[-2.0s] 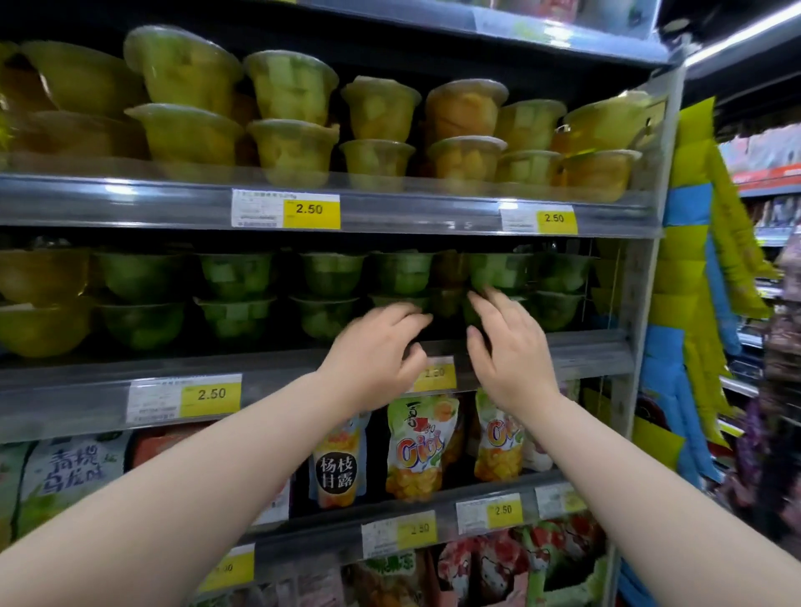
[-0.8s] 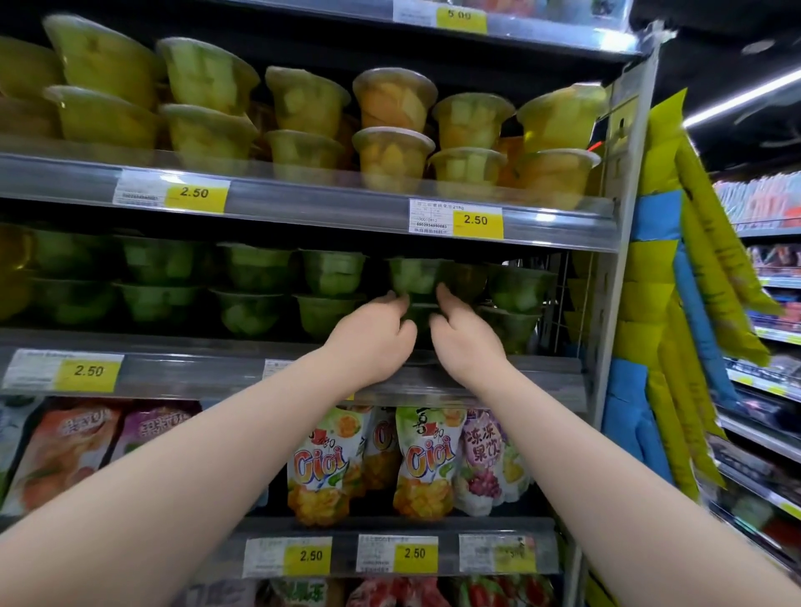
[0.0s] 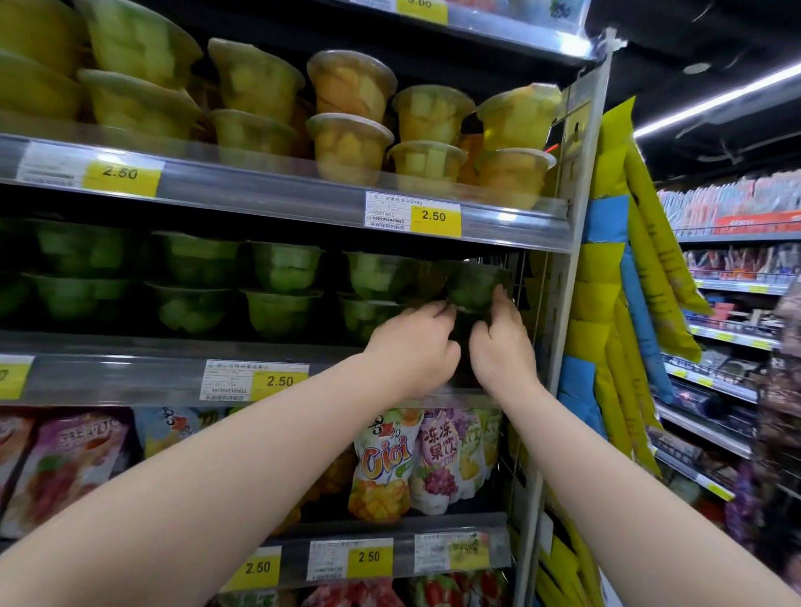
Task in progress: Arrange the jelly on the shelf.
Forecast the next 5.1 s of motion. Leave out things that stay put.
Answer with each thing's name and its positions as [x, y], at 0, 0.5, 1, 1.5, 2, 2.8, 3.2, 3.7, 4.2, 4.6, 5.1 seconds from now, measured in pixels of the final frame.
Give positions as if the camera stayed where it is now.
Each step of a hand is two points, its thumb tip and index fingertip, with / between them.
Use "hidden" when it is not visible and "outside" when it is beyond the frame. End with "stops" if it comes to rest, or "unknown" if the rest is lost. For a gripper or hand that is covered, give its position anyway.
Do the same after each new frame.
yellow fruit jelly cup: [518, 119] [518, 119] [518, 119] [518, 119] [509, 128] stops
left hand: [452, 334]/[455, 297] [435, 334]/[438, 317] [377, 189]/[394, 195] [467, 176]/[489, 121] [476, 174]/[475, 150] [353, 158]/[371, 97] [356, 151]/[356, 100] [174, 131]/[171, 58] [156, 127]/[151, 64] [134, 107]/[118, 62] [32, 137]/[33, 83]
right hand: [481, 320]/[498, 280] [470, 327]/[474, 307] [439, 210]/[458, 178] [520, 159]/[543, 117] [499, 167]/[511, 142] [399, 164]/[423, 127] [405, 162]/[426, 127] [255, 138]/[263, 90] [212, 130]/[235, 104] [213, 132]/[232, 102] [158, 128]/[174, 90]

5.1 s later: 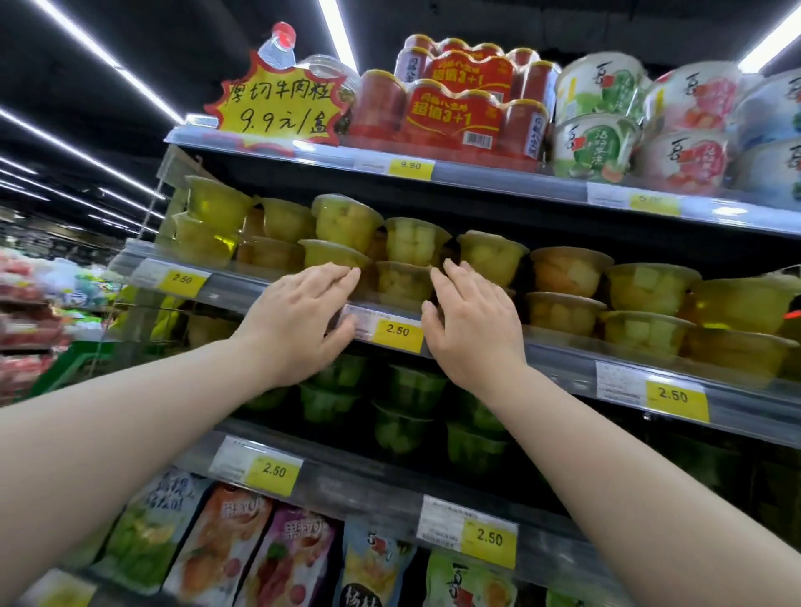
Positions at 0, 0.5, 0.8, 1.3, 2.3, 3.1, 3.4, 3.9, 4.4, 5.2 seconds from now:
left hand: [359, 311]/[353, 266] [308, 286]/[309, 226] [313, 264]/[321, 233] [222, 258]/[247, 233] [207, 229]/[224, 216] [296, 250]/[298, 236] [294, 246]/[300, 240] [299, 248]/[299, 231] [265, 297]/[286, 263] outside/[20, 604]
right hand: [428, 301]/[435, 267] [326, 283]/[344, 243] [327, 269]/[347, 241] [317, 273]/[322, 254] [240, 241]/[255, 242] [373, 279]/[390, 255] [375, 279]/[393, 252] [355, 271]/[369, 243] [301, 314]/[323, 277] outside

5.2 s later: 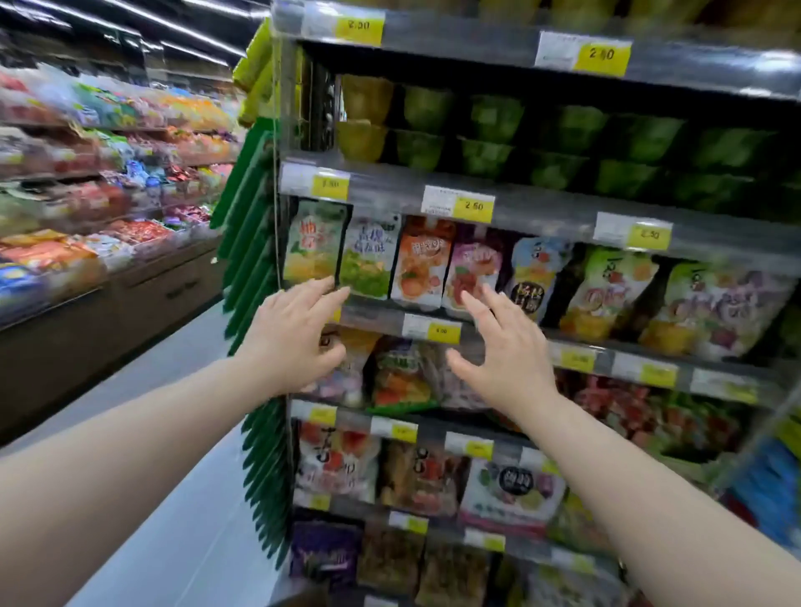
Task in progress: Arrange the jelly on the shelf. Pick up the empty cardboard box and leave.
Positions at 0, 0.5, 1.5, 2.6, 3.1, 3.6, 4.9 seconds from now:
left hand: [347, 343]/[344, 293] [212, 535]/[211, 480] outside outside unknown
right hand: [446, 346]/[462, 288] [342, 522]/[360, 463] outside outside/[224, 578] outside outside outside

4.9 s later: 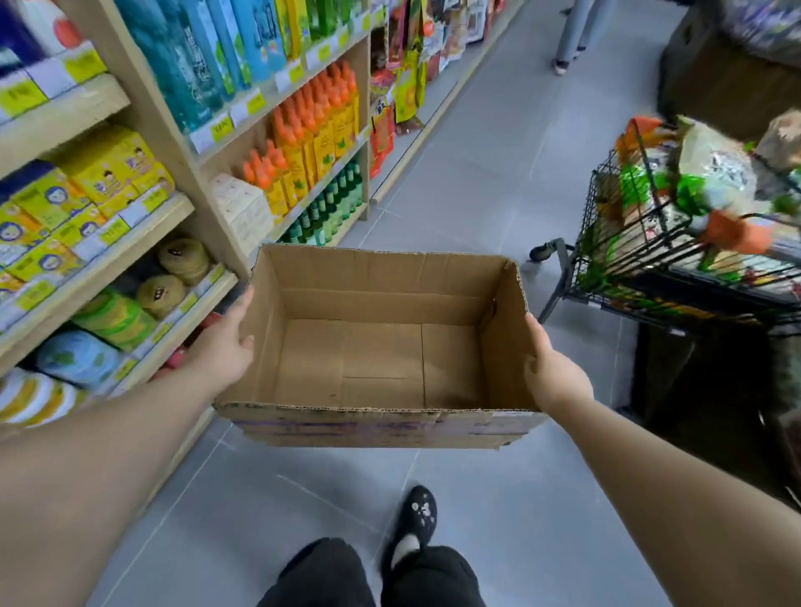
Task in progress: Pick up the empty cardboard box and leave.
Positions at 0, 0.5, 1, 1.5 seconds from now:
empty cardboard box: [382, 348] [377, 253] [357, 235] [338, 277]
left hand: [250, 334]/[248, 283] [274, 279]/[254, 243] [284, 283]/[261, 256] [301, 332]/[274, 314]
right hand: [538, 360]/[531, 309] [491, 225]/[475, 192] [428, 190]/[406, 173] [378, 231]/[358, 223]

